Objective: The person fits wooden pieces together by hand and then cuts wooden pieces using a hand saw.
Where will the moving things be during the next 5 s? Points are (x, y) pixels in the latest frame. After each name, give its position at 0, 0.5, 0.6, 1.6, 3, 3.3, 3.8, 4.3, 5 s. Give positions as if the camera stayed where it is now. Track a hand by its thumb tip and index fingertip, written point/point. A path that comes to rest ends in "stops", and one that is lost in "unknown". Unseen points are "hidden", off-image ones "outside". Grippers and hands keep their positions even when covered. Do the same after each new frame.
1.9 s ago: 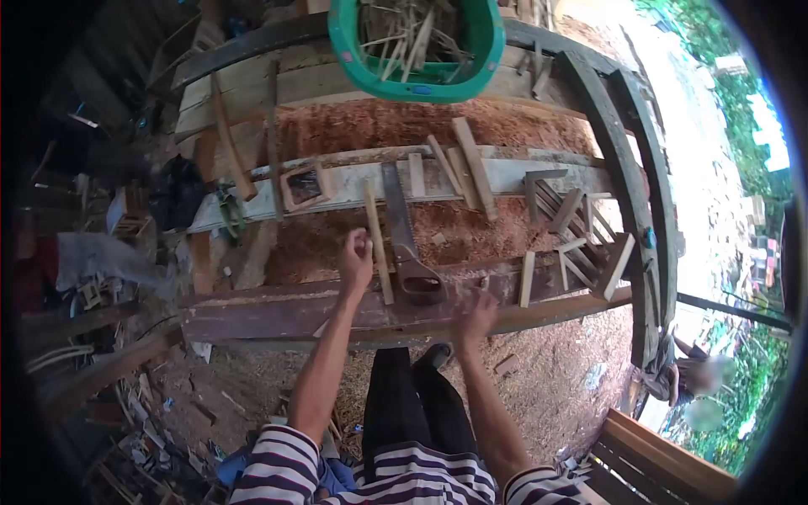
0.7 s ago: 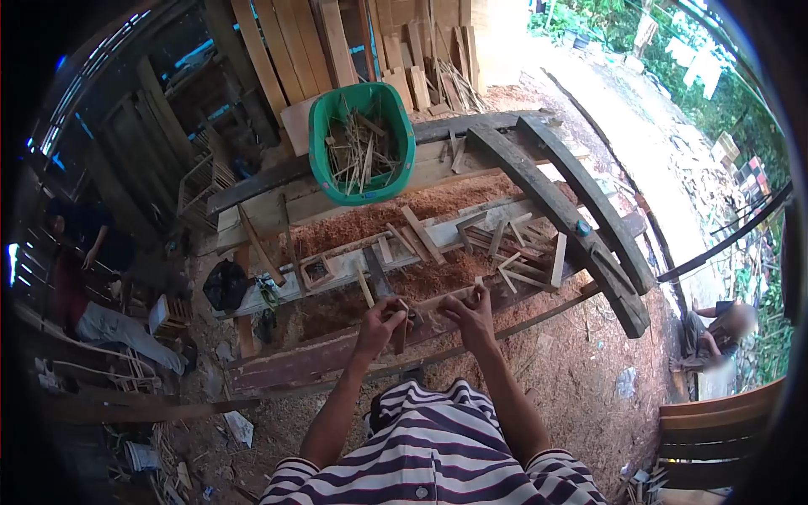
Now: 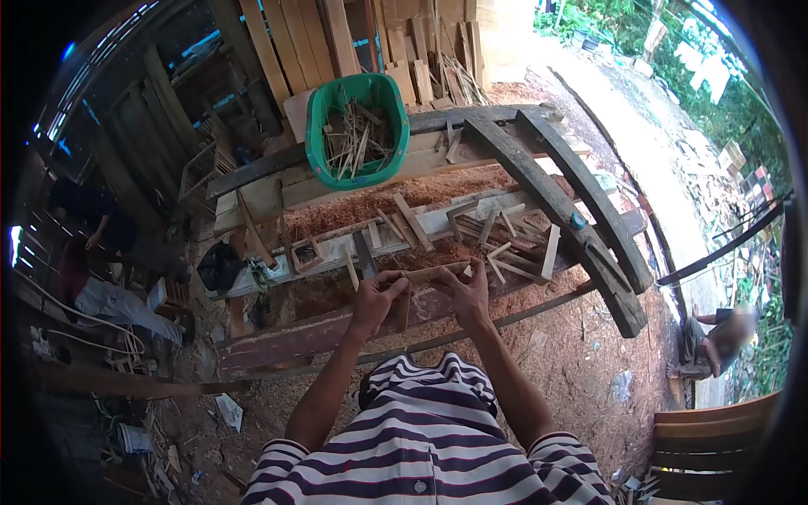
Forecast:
short mitered wooden strip: (436, 271) (443, 273) (436, 270) (439, 281) (495, 247) stops
short mitered wooden strip: (403, 307) (408, 305) (404, 305) (413, 303) (494, 271) stops
left hand: (403, 281)/(407, 277) (411, 278)/(414, 277) (406, 275)/(410, 275) (426, 279)/(427, 282) (486, 263)/(482, 265) (485, 262)/(480, 261) (486, 262)/(482, 261) (487, 264)/(481, 265) (491, 272)/(486, 268)
right hand: (444, 268)/(459, 261) (449, 271)/(461, 266) (458, 268)/(460, 263) (456, 291)/(457, 288) (505, 247)/(498, 244) (504, 249)/(499, 245) (504, 249)/(498, 246) (509, 250)/(497, 238) (499, 254)/(491, 250)

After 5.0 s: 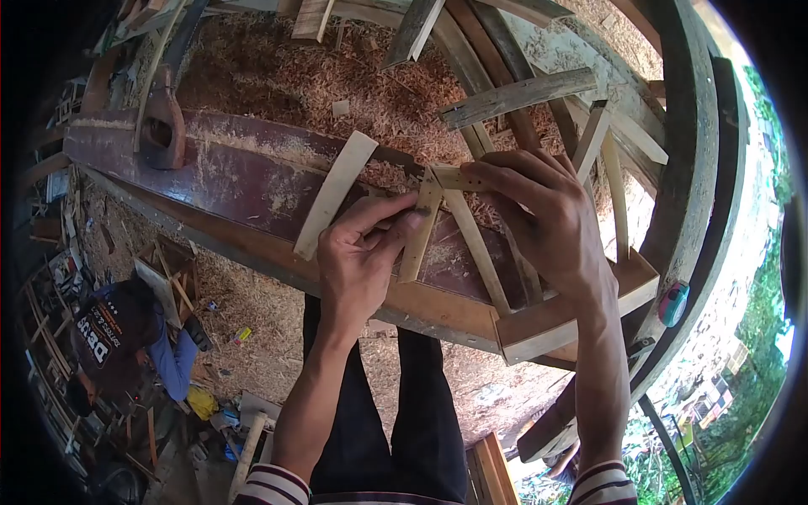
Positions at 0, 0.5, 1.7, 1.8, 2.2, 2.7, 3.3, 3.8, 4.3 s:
short mitered wooden strip: (472, 181) (472, 179) (543, 216) (534, 214) (495, 190) (422, 211) (420, 224) (522, 205) (506, 173)
short mitered wooden strip: (420, 227) (421, 228) (418, 226) (418, 226) (422, 216) (408, 222) (411, 250) (406, 232) (423, 222)
left hand: (417, 221)/(416, 196) (413, 218)/(416, 195) (424, 220)/(411, 194) (423, 219)/(414, 194) (422, 205)/(422, 189) (406, 211)/(395, 157) (423, 232)/(406, 206) (419, 223)/(400, 195) (428, 216)/(416, 192)
right hand: (489, 200)/(476, 168) (490, 199)/(478, 163) (546, 215)/(533, 182) (543, 220)/(526, 187) (500, 232)/(494, 207) (441, 243)/(447, 200) (428, 271)/(446, 213) (546, 207)/(563, 188) (545, 203)/(524, 161)

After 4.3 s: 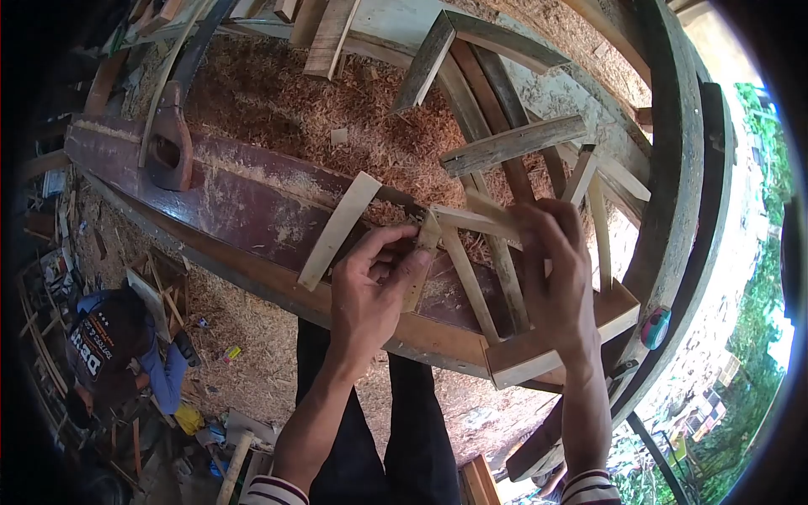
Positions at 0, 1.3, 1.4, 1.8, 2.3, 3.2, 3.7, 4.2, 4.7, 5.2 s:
short mitered wooden strip: (499, 217) (457, 222) (458, 222) (456, 225) (464, 217) (475, 246) (422, 260) (404, 266) (417, 264) (417, 259)
short mitered wooden strip: (422, 260) (417, 261) (418, 260) (416, 262) (415, 264) (416, 249) (431, 220) (508, 214) (466, 226) (474, 227)
left hand: (426, 255)/(416, 232) (422, 247)/(416, 233) (422, 246)/(417, 233) (421, 246)/(416, 234) (407, 241)/(397, 214) (418, 277)/(407, 267) (417, 290)/(417, 256) (413, 249)/(410, 238) (429, 254)/(412, 223) (431, 267)/(417, 229)
right hand: (533, 245)/(516, 207) (480, 253)/(469, 206) (478, 253)/(469, 206) (481, 250)/(469, 207) (491, 239)/(481, 205) (473, 269)/(480, 228) (438, 286)/(436, 241) (532, 241)/(531, 204) (504, 256)/(479, 216) (502, 256)/(484, 218)

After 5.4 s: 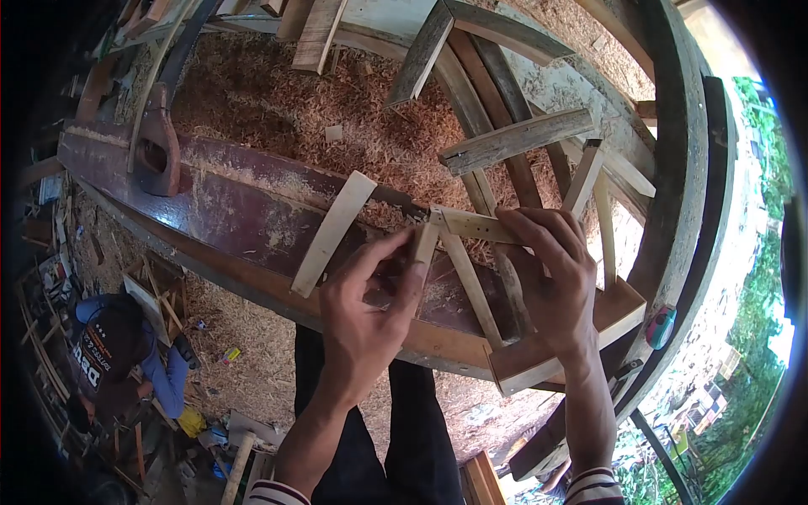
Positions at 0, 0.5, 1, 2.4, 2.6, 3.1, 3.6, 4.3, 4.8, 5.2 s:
short mitered wooden strip: (484, 227) (485, 219) (498, 218) (506, 245) (505, 237) (509, 224) (503, 215) (480, 229) (469, 223) (461, 221)
left hand: (421, 269)/(410, 232) (412, 253)/(405, 238) (418, 251)/(410, 231) (416, 275)/(406, 256) (418, 270)/(413, 251) (415, 269)/(408, 252) (420, 266)/(412, 230) (435, 271)/(419, 230) (421, 259)/(414, 239) (420, 249)/(414, 235)
right hand: (512, 246)/(506, 213) (526, 237)/(508, 202) (516, 242)/(509, 210) (510, 261)/(513, 225) (514, 247)/(511, 216) (525, 235)/(510, 186) (549, 228)/(535, 203) (532, 238)/(523, 216) (504, 258)/(484, 207) (494, 255)/(479, 208)

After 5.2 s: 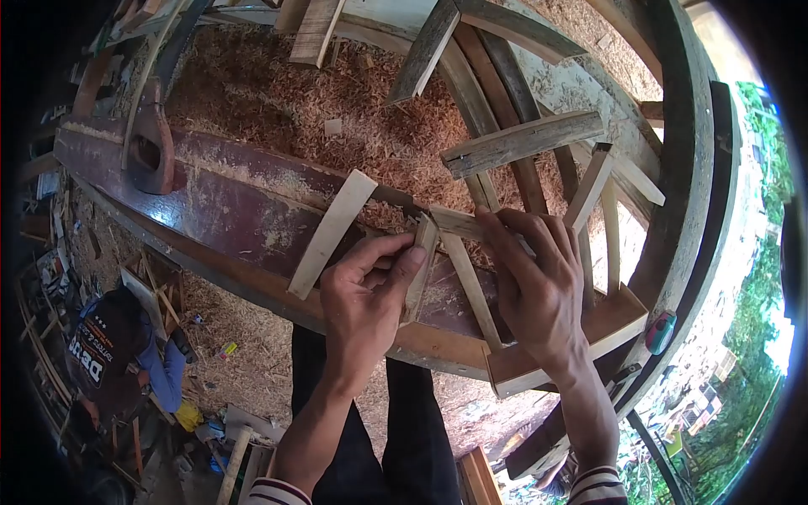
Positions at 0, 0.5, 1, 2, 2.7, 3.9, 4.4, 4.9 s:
short mitered wooden strip: (419, 268) (418, 269) (415, 271) (416, 276) (420, 272) (420, 271) (401, 266) (380, 261)
short mitered wooden strip: (465, 225) (469, 225) (469, 226) (468, 229) (471, 226) (479, 227) (502, 213) (513, 212)
left hand: (421, 253)/(415, 238) (418, 259)/(417, 235) (419, 252)/(415, 232) (417, 258)/(417, 237) (423, 255)/(417, 231) (418, 277)/(409, 250) (399, 260)/(395, 235) (386, 260)/(375, 229)
right hand: (497, 260)/(484, 212) (500, 266)/(484, 215) (506, 258)/(483, 212) (501, 260)/(483, 219) (500, 252)/(488, 216) (523, 250)/(518, 221) (535, 244)/(535, 212) (526, 263)/(538, 220)

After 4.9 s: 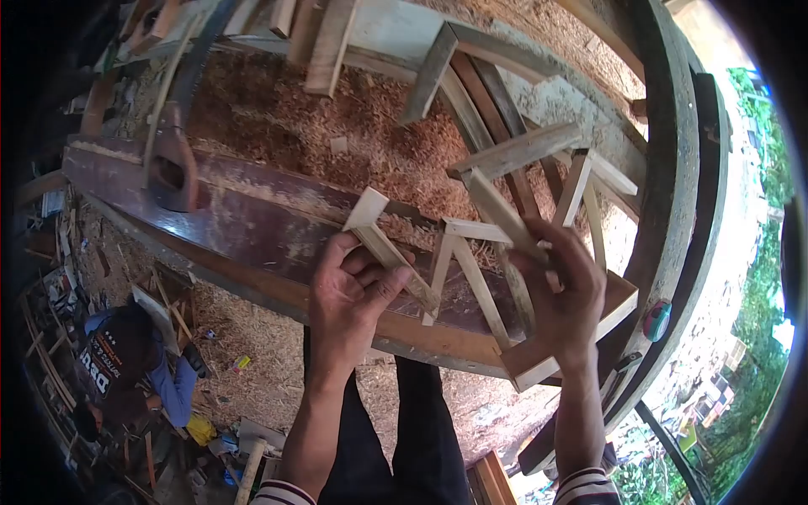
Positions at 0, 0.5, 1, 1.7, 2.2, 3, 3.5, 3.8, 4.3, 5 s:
short mitered wooden strip: (395, 264) (232, 248) (222, 216) hidden hidden outside (243, 489) (219, 483) (72, 255) (106, 177)
short mitered wooden strip: (505, 217) (267, 257) (251, 214) (252, 220) (258, 233) stops
left hand: (401, 263)/(389, 238) (221, 239)/(219, 227) (238, 228)/(225, 201) (221, 260)/(234, 249) (144, 356)/(144, 338) (131, 488)/(122, 474) outside/(245, 490) (241, 504)/(231, 478) (83, 293)/(90, 268) (105, 190)/(109, 182)
right hand: (519, 260)/(527, 223) (275, 295)/(282, 278) (255, 254)/(264, 227) (249, 279)/(253, 256) (198, 380)/(206, 364) outside outside/(276, 490) outside/(254, 493) (78, 308)/(84, 274) (102, 204)/(108, 184)

